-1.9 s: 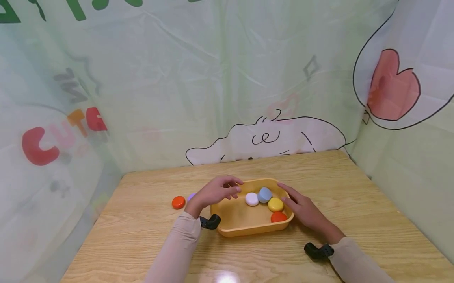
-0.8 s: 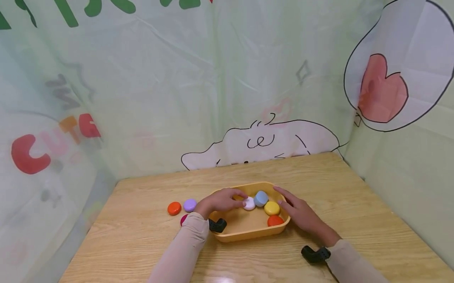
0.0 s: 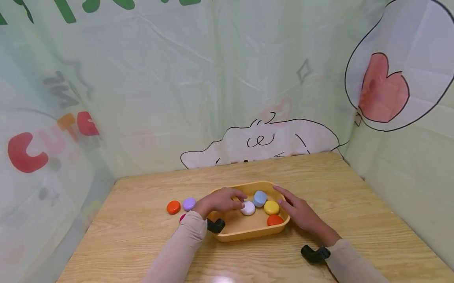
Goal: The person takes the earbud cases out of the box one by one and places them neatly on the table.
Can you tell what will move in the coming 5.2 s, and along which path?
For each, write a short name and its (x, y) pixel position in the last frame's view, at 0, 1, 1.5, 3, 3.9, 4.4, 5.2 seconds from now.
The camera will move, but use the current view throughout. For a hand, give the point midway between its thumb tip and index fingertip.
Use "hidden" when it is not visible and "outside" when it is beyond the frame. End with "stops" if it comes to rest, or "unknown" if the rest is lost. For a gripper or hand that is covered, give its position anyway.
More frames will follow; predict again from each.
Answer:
white round earbud case: (248, 208) (248, 209) (245, 202) (224, 196) (194, 207) (185, 211) (169, 219)
left hand: (256, 202) (259, 210) (256, 202) (236, 196) (208, 206) (198, 209) (183, 217)

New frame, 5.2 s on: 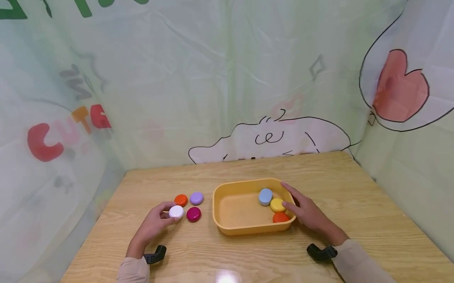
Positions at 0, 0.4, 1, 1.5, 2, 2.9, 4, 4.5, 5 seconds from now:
left hand: (190, 211) (189, 214) (189, 215) (188, 215) (182, 202) (213, 192) (250, 187) (270, 190) (283, 205)

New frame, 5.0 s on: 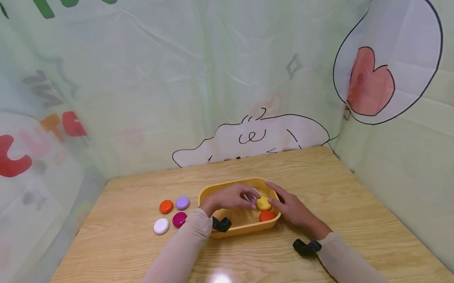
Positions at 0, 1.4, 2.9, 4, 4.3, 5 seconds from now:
orange round earbud case: (267, 216) (261, 219) (252, 205) (225, 194) (221, 195) (193, 203)
left hand: (267, 203) (272, 216) (261, 205) (235, 190) (230, 192) (203, 201)

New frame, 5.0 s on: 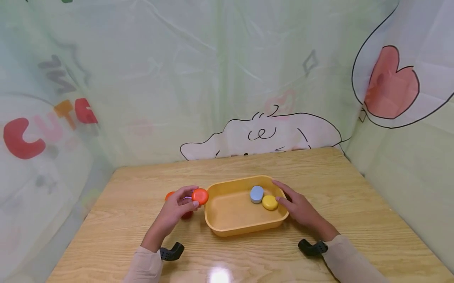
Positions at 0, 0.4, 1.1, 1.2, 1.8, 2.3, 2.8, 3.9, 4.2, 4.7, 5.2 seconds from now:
orange round earbud case: (200, 197) (189, 208) (183, 227) stops
left hand: (210, 195) (198, 207) (194, 224) (194, 226) (193, 226) (192, 226) (190, 219) (208, 202) (224, 189) (250, 185) (266, 187)

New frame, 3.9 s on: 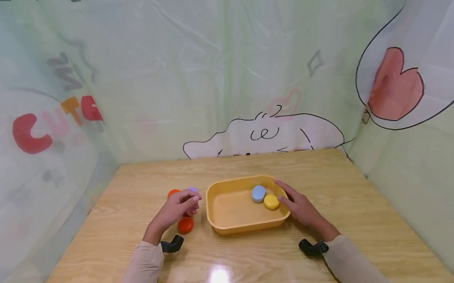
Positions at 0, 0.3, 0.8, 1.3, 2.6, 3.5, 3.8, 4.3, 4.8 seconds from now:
yellow round earbud case: (272, 202) (272, 202) (272, 202) (272, 202) (272, 202) (272, 204) (272, 205) (271, 204) (265, 194)
left hand: (210, 200) (225, 187) (252, 183) (268, 187) (283, 201) (284, 205) (284, 205) (285, 203) (278, 195)

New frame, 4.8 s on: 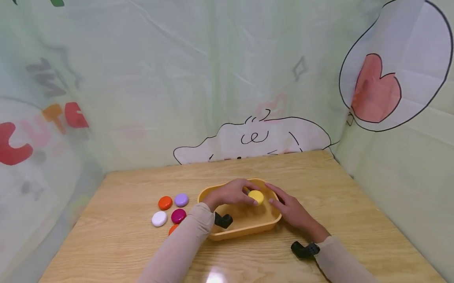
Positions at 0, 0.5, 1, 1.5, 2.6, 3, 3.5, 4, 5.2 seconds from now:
yellow round earbud case: (256, 197) (248, 196) (230, 193) (208, 198) (163, 225) (158, 230) (156, 232) (157, 233) hidden
left hand: (269, 198) (261, 196) (244, 193) (223, 197) (179, 221) (174, 226) (171, 229) (172, 230) (217, 194)

